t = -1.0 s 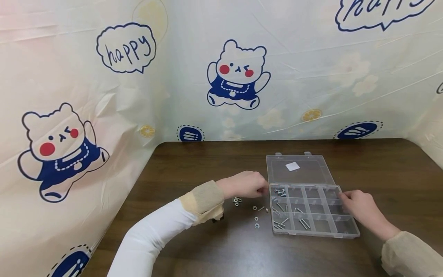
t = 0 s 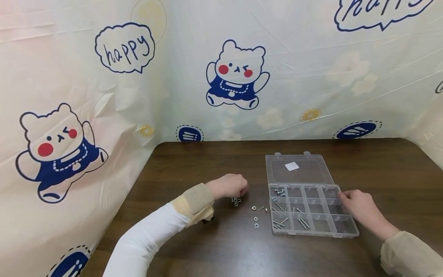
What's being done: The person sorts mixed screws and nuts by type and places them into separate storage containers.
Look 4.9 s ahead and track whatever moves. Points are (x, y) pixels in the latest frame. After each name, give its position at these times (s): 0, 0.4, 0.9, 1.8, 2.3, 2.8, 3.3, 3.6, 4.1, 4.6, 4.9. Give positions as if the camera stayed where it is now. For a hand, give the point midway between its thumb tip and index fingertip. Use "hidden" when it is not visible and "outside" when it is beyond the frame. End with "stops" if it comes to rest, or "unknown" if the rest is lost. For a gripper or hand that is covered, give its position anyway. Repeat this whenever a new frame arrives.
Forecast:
silver screw: hidden (240, 195) (248, 193) (273, 187) (287, 193) (295, 200) hidden hidden hidden hidden hidden
left hand: (233, 194) (231, 196) (239, 193) (266, 185) (279, 193) (289, 199) (280, 195) (269, 196) (254, 195) (243, 196) (237, 198)

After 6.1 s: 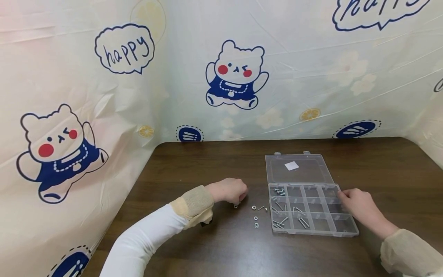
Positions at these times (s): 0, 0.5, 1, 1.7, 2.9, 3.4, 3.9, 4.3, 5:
silver screw: (239, 201) (242, 198) (252, 194) (269, 190) (297, 198) (301, 201) hidden hidden hidden
left hand: (231, 202) (234, 199) (241, 194) (260, 189) (289, 197) (293, 200) (282, 201) (268, 196) (248, 191)

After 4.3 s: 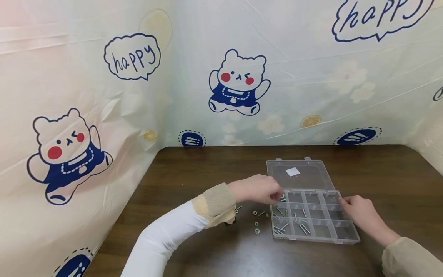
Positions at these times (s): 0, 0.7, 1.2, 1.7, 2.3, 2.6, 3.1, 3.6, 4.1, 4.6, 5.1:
silver screw: (231, 203) (231, 203) (231, 203) (231, 203) (232, 203) (233, 203) (241, 198) (254, 193) (270, 190) (286, 194) (297, 202)
left hand: (269, 201) (249, 195) (238, 196) (229, 199) (225, 200) (226, 203) (233, 197) (247, 191) (263, 188) (277, 193) (289, 201)

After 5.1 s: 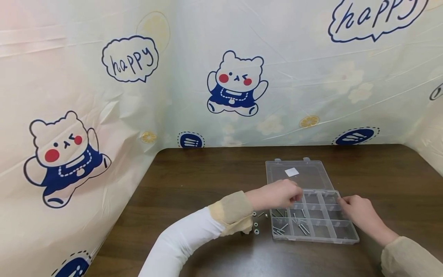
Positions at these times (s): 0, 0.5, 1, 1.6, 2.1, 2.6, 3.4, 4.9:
silver screw: (261, 214) (261, 214) (261, 214) (261, 214) (261, 214) (262, 213) (263, 213) (289, 194)
left hand: (288, 201) (294, 205) (281, 205) (264, 204) (258, 208) (256, 213) (254, 213) (281, 194)

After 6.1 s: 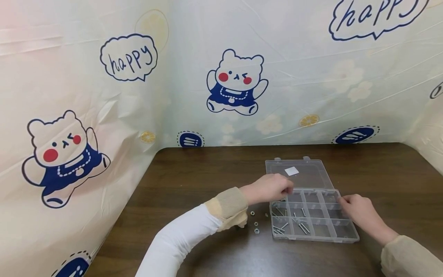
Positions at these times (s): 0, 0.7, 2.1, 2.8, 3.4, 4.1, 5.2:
silver screw: hidden (239, 207) (239, 207) (240, 207) (254, 196) (274, 186) (295, 190)
left hand: (281, 193) (261, 199) (233, 206) (234, 206) (246, 194) (267, 185) (289, 190)

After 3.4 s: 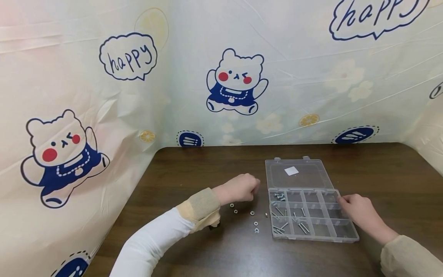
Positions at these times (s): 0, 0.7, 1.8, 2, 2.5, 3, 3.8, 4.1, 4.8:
silver screw: (254, 195) (274, 186) (295, 190) (293, 192) (290, 200) stops
left hand: (245, 194) (267, 185) (289, 190) (288, 191) (280, 195) (269, 197) (257, 209) (256, 214) (260, 216)

